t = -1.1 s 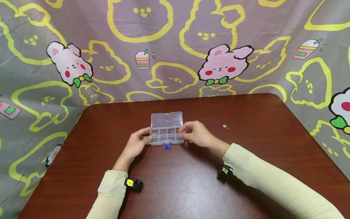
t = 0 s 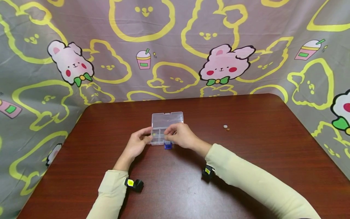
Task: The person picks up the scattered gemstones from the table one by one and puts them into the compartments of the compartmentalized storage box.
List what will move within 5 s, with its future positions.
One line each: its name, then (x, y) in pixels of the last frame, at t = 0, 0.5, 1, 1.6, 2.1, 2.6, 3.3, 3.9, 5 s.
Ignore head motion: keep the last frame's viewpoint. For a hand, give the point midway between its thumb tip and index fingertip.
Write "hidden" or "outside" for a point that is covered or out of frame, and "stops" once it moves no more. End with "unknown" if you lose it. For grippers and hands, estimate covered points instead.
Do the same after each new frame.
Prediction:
right hand: (165, 137) (162, 138) (163, 139) (176, 137) (193, 136) (209, 135) (226, 131) (230, 129) (229, 130)

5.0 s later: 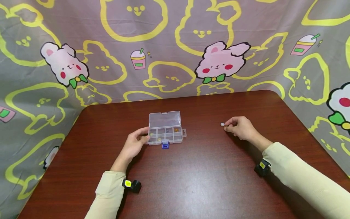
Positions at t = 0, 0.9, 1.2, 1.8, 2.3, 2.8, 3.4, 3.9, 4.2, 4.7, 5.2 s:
small orange gemstone: (225, 127) (226, 127) (226, 127) (226, 127) (224, 128) (217, 130) (206, 132) (197, 132) (191, 134) (181, 134) (173, 135)
right hand: (226, 128) (227, 129) (228, 129) (228, 129) (226, 131) (218, 132) (208, 134) (198, 135) (192, 135) (181, 136) (173, 136)

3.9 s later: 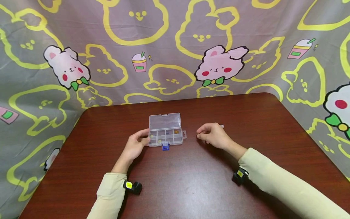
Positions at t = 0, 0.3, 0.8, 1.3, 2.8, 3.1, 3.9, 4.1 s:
small orange gemstone: (197, 134) (191, 135) (181, 135) (173, 136) (167, 139) stops
right hand: (198, 136) (192, 137) (181, 137) (173, 138) (180, 135) (189, 133) (211, 129) (216, 127)

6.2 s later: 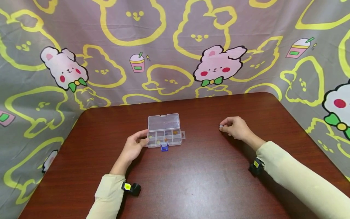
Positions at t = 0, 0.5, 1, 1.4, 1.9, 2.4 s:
white gemstone: (221, 127) (216, 128) (206, 130) (195, 133) (184, 135) (176, 135)
right hand: (221, 128) (216, 128) (206, 131) (195, 134) (184, 137) (176, 136)

